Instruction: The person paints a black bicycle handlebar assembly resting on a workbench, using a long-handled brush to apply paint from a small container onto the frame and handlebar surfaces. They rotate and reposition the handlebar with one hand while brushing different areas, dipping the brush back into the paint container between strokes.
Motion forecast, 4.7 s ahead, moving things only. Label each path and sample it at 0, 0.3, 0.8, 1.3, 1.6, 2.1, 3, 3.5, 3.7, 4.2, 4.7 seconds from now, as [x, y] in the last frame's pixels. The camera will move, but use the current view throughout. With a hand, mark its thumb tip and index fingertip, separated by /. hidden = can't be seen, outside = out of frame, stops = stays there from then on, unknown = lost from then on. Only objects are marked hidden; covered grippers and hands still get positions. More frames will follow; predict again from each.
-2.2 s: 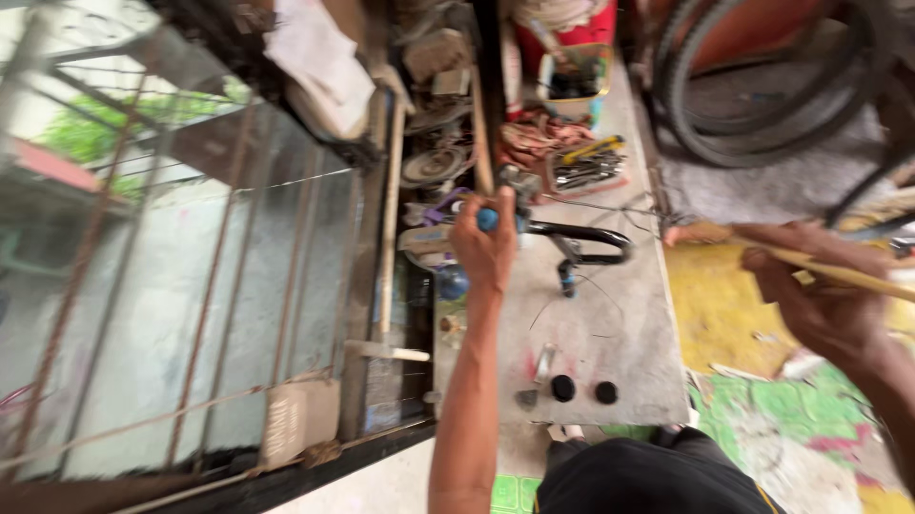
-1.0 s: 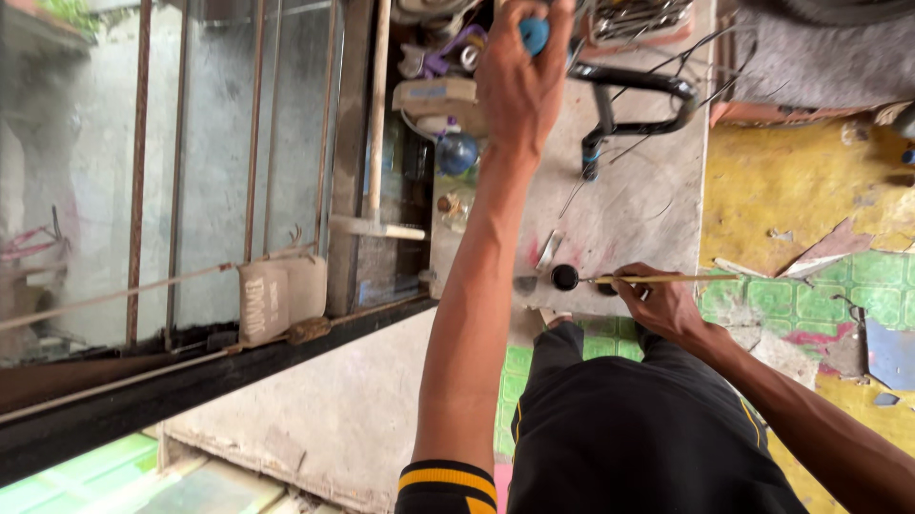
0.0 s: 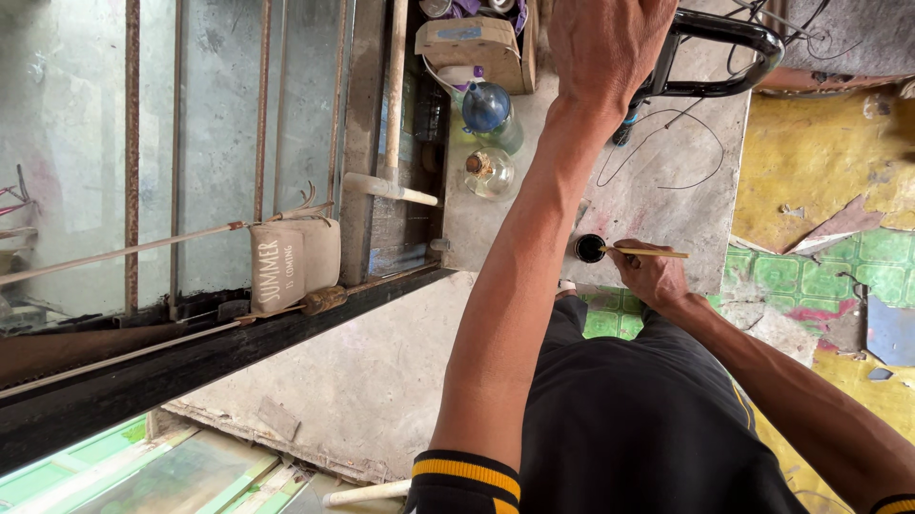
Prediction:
black bicycle handlebar with blue grips: [683, 29] [686, 27] [722, 2] outside [845, 25] [892, 21] [904, 14] [885, 28] [878, 33] [860, 36] [837, 38]
long wooden paintbrush: [643, 253] [652, 252] [670, 246] outside outside outside outside outside outside outside outside
left hand: outside outside/[637, 5] outside outside outside outside outside outside outside outside outside
right hand: [600, 242]/[609, 239] [604, 246]/[614, 242] [626, 244]/[632, 238] [840, 231]/[823, 220] outside outside outside outside outside outside outside

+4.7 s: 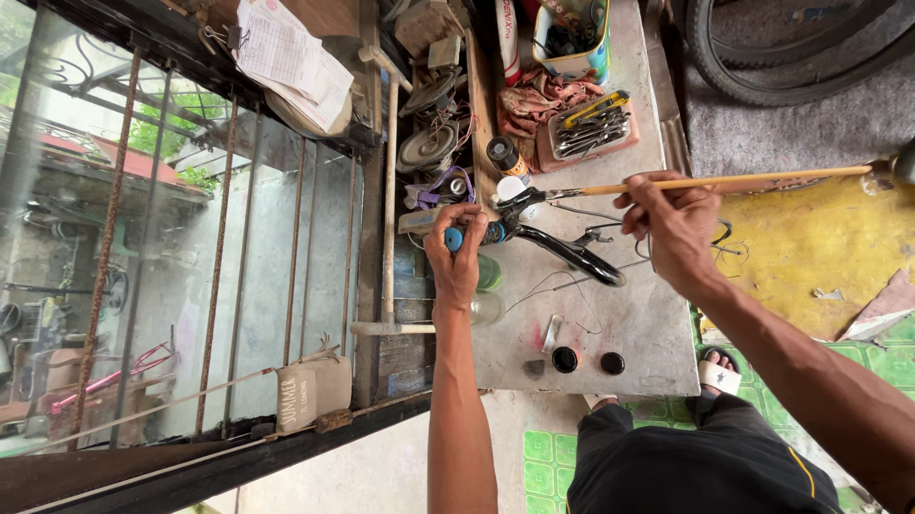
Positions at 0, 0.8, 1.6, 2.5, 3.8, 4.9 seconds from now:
long wooden paintbrush: [712, 180] [694, 192] [698, 191] [694, 228] [670, 241] [669, 261]
right hand: [638, 180]/[633, 184] [630, 185]/[623, 189] [632, 182]/[627, 187] [604, 212]/[602, 207] [580, 221]/[580, 217] [584, 230]/[581, 228]

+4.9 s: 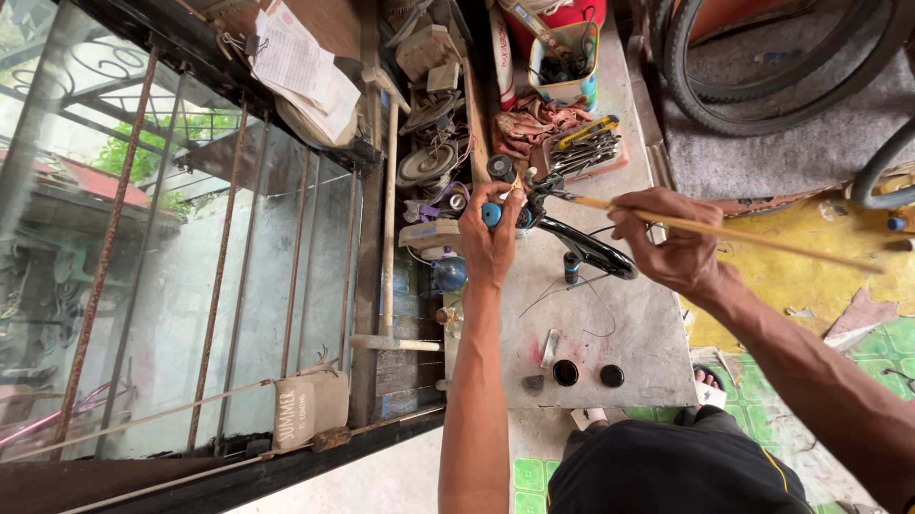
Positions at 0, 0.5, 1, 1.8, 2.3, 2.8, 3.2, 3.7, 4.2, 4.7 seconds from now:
long wooden paintbrush: [708, 230] [680, 241] [701, 252] [728, 172] [733, 116] [734, 118] [728, 139] [686, 140] [648, 156] [659, 176]
left hand: [517, 191]/[513, 191] [526, 189]/[519, 189] [530, 188]/[523, 188] [529, 186]/[521, 185] [527, 189]/[520, 188] [521, 191]/[514, 191] [526, 190]/[519, 192] [539, 190]/[527, 190] [552, 187]/[542, 188] [554, 185]/[543, 187]
right hand: [622, 206]/[618, 205] [599, 217]/[596, 212] [592, 209]/[592, 205] [622, 160]/[623, 163] [649, 121]/[646, 134] [649, 127]/[645, 139] [623, 142]/[620, 148] [577, 165]/[586, 156] [565, 182]/[574, 172] [591, 184]/[597, 175]

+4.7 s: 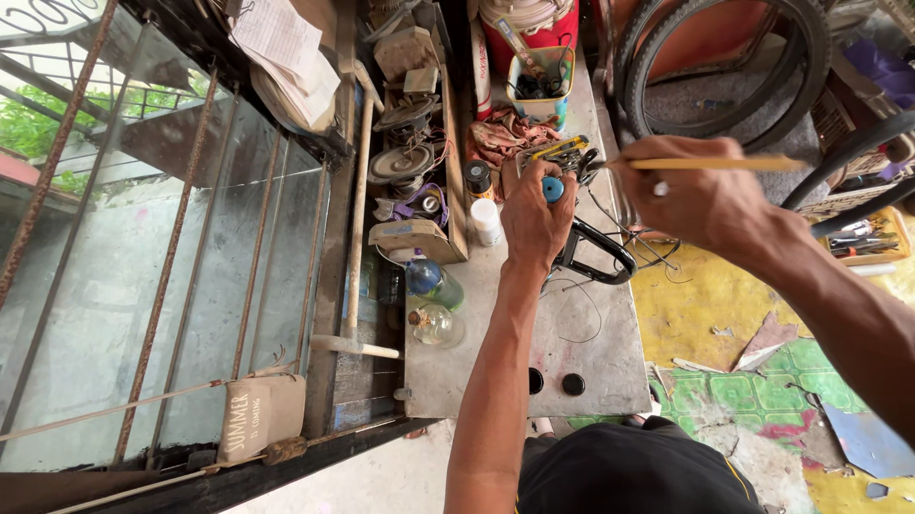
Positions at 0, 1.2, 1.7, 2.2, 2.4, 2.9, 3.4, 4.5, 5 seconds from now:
black bicycle handlebar with blue grips: [582, 230] [577, 216] [578, 214] [575, 216] [575, 217] [575, 220] [572, 227] [568, 252] [592, 240]
long wooden paintbrush: [693, 163] [681, 256] [701, 250] [699, 250] [702, 249] [682, 264] [694, 257] [711, 198] [763, 193]
left hand: [572, 174]/[558, 176] [563, 165]/[549, 166] [562, 164]/[550, 167] [558, 167]/[545, 170] [556, 170]/[545, 174] [556, 175]/[544, 179] [548, 182]/[538, 188] [530, 226]/[525, 228] [556, 203]/[545, 208]
right hand: [625, 168]/[630, 161] [617, 210]/[618, 200] [628, 210]/[629, 200] [623, 212]/[627, 205] [624, 205]/[628, 200] [614, 232]/[615, 222] [619, 223]/[619, 220] [652, 197]/[644, 203] [724, 183]/[715, 191]

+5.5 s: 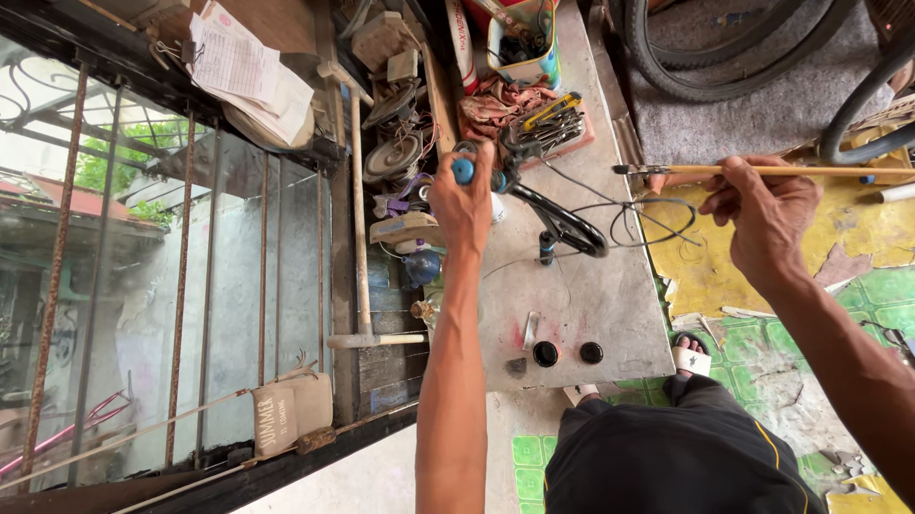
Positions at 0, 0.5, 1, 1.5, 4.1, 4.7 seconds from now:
black bicycle handlebar with blue grips: [535, 200] [542, 166] [536, 137] [534, 186] hidden [493, 215]
long wooden paintbrush: [765, 170] [831, 171] [825, 190] [782, 231] [534, 359] [629, 184]
left hand: [490, 147]/[480, 168] [488, 105]/[461, 107] [501, 76]/[479, 52] [518, 128]/[510, 97] unknown
right hand: [732, 162]/[726, 169] [846, 171]/[835, 184] [835, 189]/[819, 194] [755, 226]/[747, 218] [515, 356]/[515, 358] [588, 182]/[581, 185]

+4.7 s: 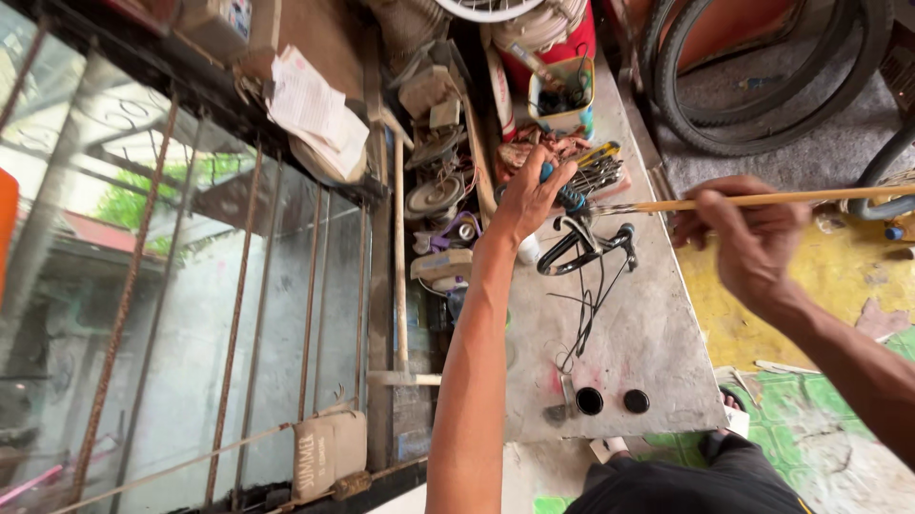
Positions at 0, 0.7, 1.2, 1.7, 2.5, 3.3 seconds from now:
long wooden paintbrush: [755, 198] [770, 199] [765, 203] [783, 207] [785, 193] [796, 225]
right hand: [709, 197]/[697, 201] [697, 195]/[685, 207] [689, 200]/[677, 210] [669, 209]/[658, 213] [674, 200]/[663, 208] [673, 223]/[665, 222]

